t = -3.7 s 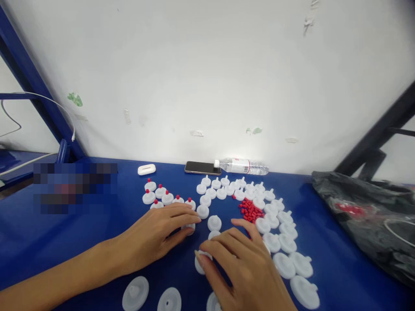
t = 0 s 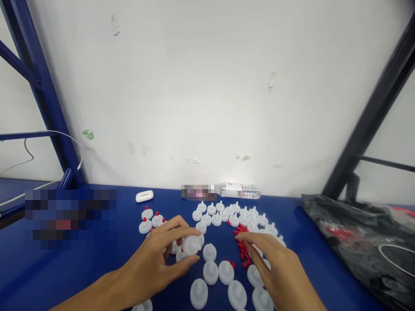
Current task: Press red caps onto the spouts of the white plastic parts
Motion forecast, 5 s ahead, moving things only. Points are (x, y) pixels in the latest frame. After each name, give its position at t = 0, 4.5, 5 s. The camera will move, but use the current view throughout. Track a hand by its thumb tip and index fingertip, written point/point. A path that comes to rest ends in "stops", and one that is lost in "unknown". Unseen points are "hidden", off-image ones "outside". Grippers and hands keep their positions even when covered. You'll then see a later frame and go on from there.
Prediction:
white plastic spout part: (191, 244) (199, 268) (198, 273)
left hand: (195, 255)/(202, 238) outside/(219, 273) outside/(224, 288)
right hand: (252, 247)/(236, 240) (211, 291)/(211, 236) unknown

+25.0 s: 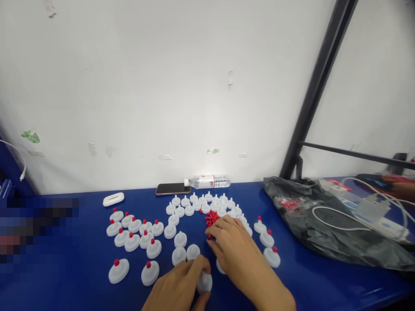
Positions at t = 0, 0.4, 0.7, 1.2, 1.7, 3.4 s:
white plastic spout part: hidden (202, 287) (198, 278) (191, 262) (192, 262) hidden
right hand: (212, 239)/(206, 238) (213, 238)/(203, 242) (210, 239)/(207, 241) (200, 243)/(197, 242) (200, 250)/(190, 248) (262, 202)/(258, 202)

